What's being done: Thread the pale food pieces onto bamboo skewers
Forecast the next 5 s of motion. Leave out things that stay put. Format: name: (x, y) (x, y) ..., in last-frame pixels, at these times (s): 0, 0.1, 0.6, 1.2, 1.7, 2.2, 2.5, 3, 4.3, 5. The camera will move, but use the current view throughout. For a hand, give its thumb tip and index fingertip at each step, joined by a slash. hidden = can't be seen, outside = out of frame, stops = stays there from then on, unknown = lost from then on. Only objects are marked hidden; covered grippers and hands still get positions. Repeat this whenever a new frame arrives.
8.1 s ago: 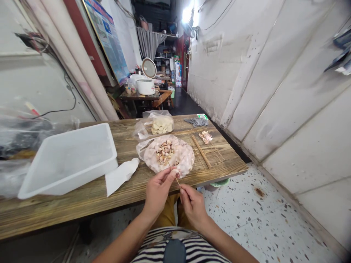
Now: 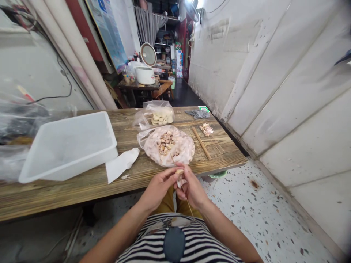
bamboo skewer: (184, 193) (183, 193) (177, 182) (180, 181) (186, 169) (184, 173) (181, 176) stops
pale garlic clove with loose skin: (181, 183) (179, 182) (175, 177) (178, 176) (189, 170) (184, 172) (181, 174) stops
pale garlic clove: (179, 172) (178, 172) (171, 167) (176, 170) (187, 165) (183, 167) (179, 169) stops
pale garlic clove: hidden hidden hidden hidden hidden (163, 143) (163, 147) (164, 151) stops
left hand: (179, 175)/(184, 167) (177, 173)/(181, 167) (169, 169)/(174, 162) (176, 173)/(180, 166) (165, 143)/(166, 145) (163, 142)/(164, 140) (163, 148)/(165, 143) (162, 150)/(164, 151) (162, 151)/(162, 149) (164, 153)/(164, 151)
right hand: (185, 167)/(177, 164) (185, 172)/(178, 167) (179, 186)/(172, 187) (181, 184)/(176, 188) (191, 177)/(185, 178) (188, 180)/(181, 181) (184, 183)/(178, 183) stops

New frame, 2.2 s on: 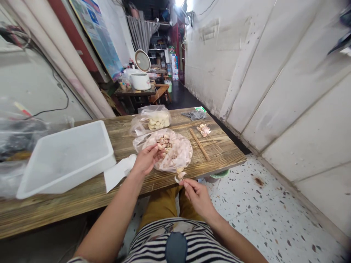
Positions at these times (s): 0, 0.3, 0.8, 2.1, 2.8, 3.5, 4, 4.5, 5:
bamboo skewer: (182, 177) (178, 179) (179, 181) (178, 180) (179, 180) (179, 176) (183, 166) (185, 169) (181, 172)
pale garlic clove with loose skin: (182, 175) (178, 178) (179, 178) (178, 179) (178, 179) (178, 172) (185, 167) (186, 169) (182, 172)
pale garlic clove: (180, 170) (177, 173) (177, 173) (176, 174) (177, 175) (177, 167) (183, 164) (184, 166) (180, 168)
pale garlic clove: (160, 147) (158, 151) (160, 155) (162, 154) (163, 155) (174, 163) (182, 160) (182, 162) (178, 164)
left hand: (159, 146)/(160, 144) (159, 153)/(160, 148) (158, 154)/(160, 155) (159, 155)/(158, 153) (161, 157)/(160, 156) (175, 163)/(176, 164) (150, 149)/(150, 145) (162, 153)/(161, 155) (164, 150)/(163, 146)
right hand: (185, 183)/(179, 185) (182, 187)/(176, 187) (182, 187)/(176, 187) (182, 188)/(176, 184) (183, 188)/(175, 185) (182, 180)/(175, 180) (189, 176)/(183, 173) (189, 177)/(182, 176) (186, 180)/(180, 179)

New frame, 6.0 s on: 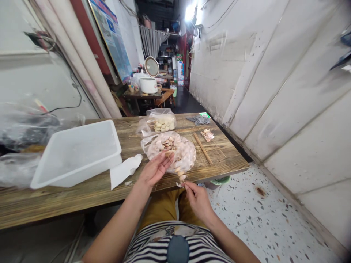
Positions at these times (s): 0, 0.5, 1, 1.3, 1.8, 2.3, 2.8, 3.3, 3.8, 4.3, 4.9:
bamboo skewer: (182, 178) (183, 179) (183, 179) (184, 171) (177, 178) (175, 180) (180, 177) (184, 168) (191, 165) (189, 169) (183, 172)
pale garlic clove with loose skin: (183, 178) (184, 178) (185, 179) (186, 172) (178, 181) (178, 184) (181, 179) (186, 170) (193, 168) (191, 171) (185, 174)
pale garlic clove: (180, 173) (181, 174) (182, 174) (184, 167) (177, 176) (175, 179) (179, 174) (183, 165) (191, 164) (189, 167) (182, 170)
pale garlic clove: (179, 169) (179, 170) (180, 171) (182, 164) (175, 173) (173, 175) (176, 170) (181, 162) (190, 161) (187, 164) (180, 167)
pale garlic clove: (168, 153) (168, 153) (168, 157) (171, 159) (165, 152) (165, 155) (166, 155) (179, 159) (188, 158) (185, 161) (178, 164)
pale garlic clove: hidden hidden hidden hidden hidden hidden hidden hidden hidden (169, 147) (167, 155)
left hand: (165, 154)/(168, 150) (166, 155)/(166, 151) (167, 159)/(167, 154) (170, 162)/(171, 158) (162, 153)/(167, 149) (162, 156)/(169, 153) (163, 156)/(169, 152) (165, 158)/(170, 153) (168, 156)/(170, 156) (171, 150)/(170, 147) (167, 157)/(167, 151)
right hand: (186, 185)/(179, 183) (187, 187)/(179, 184) (187, 187)/(179, 187) (189, 180)/(182, 180) (183, 186)/(179, 190) (183, 191)/(177, 196) (185, 189)/(178, 190) (189, 180)/(182, 178) (197, 177)/(191, 176) (195, 180)/(188, 178) (189, 183)/(183, 184)

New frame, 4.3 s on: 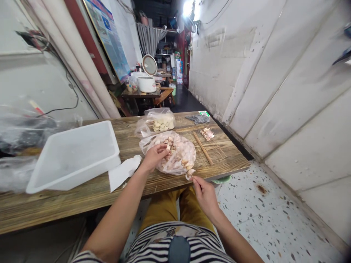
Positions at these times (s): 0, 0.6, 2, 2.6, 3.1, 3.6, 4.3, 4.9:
bamboo skewer: (189, 169) (183, 173) (181, 177) (181, 176) (181, 176) (181, 175) (184, 178) (181, 173)
pale garlic clove with loose skin: (191, 172) (185, 175) (183, 178) (183, 179) (184, 178) (183, 178) (187, 182) (183, 176)
pale garlic clove: (189, 167) (182, 171) (180, 174) (180, 174) (181, 174) (180, 174) (184, 177) (181, 171)
pale garlic clove: (187, 164) (180, 168) (178, 172) (178, 171) (178, 171) (178, 171) (181, 174) (178, 168)
pale garlic clove: (185, 161) (178, 165) (176, 169) (176, 169) (176, 168) (175, 168) (177, 172) (175, 165)
pale garlic clove: (168, 148) (166, 155) (164, 156) (165, 155) (165, 154) (164, 154) (167, 159) (171, 161)
left hand: (170, 151)/(170, 148) (166, 158)/(166, 152) (162, 156)/(164, 154) (162, 156)/(165, 152) (161, 156)/(164, 151) (161, 156)/(164, 151) (165, 162)/(167, 157) (170, 162)/(172, 158)
right hand: (195, 181)/(188, 179) (190, 184)/(183, 186) (187, 187)/(180, 187) (188, 187)/(180, 188) (188, 187)/(180, 186) (188, 187)/(181, 186) (194, 189)/(186, 191) (188, 184)/(181, 184)

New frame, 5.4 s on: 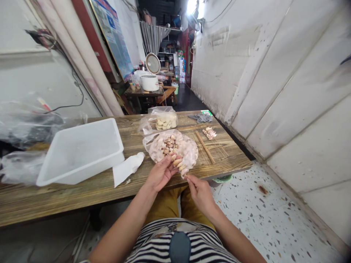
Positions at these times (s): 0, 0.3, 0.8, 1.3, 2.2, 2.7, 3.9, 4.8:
bamboo skewer: (183, 169) (183, 168) (197, 162) (194, 163) (191, 165) (187, 167) (185, 167) (183, 170)
pale garlic clove with loose skin: (184, 172) (185, 170) (198, 164) (197, 167) (193, 170) (190, 171) (188, 172) (185, 174)
pale garlic clove: (182, 168) (183, 166) (197, 161) (195, 162) (191, 165) (187, 166) (185, 167) (183, 170)
pale garlic clove: (180, 164) (180, 163) (195, 157) (193, 160) (188, 162) (185, 163) (183, 165) (180, 167)
pale garlic clove: (177, 161) (178, 160) (193, 154) (191, 157) (186, 159) (183, 160) (181, 162) (177, 165)
pale garlic clove: (174, 157) (175, 156) (191, 151) (188, 153) (184, 156) (180, 158) (178, 159) (175, 162)
pale garlic clove: hidden hidden hidden hidden (174, 146) (172, 149) (168, 151) (168, 150)
left hand: (172, 157)/(175, 154) (174, 158)/(177, 155) (164, 150)/(165, 146) (170, 151)/(173, 151) (176, 148)/(174, 147) (174, 152)/(175, 146) (169, 150)/(166, 153) (165, 150)/(168, 148)
right hand: (189, 180)/(182, 179) (189, 179)/(182, 178) (202, 173)/(196, 171) (200, 175)/(194, 175) (197, 177)/(191, 176) (194, 178)/(187, 176) (191, 179)/(184, 177) (190, 182)/(182, 182)

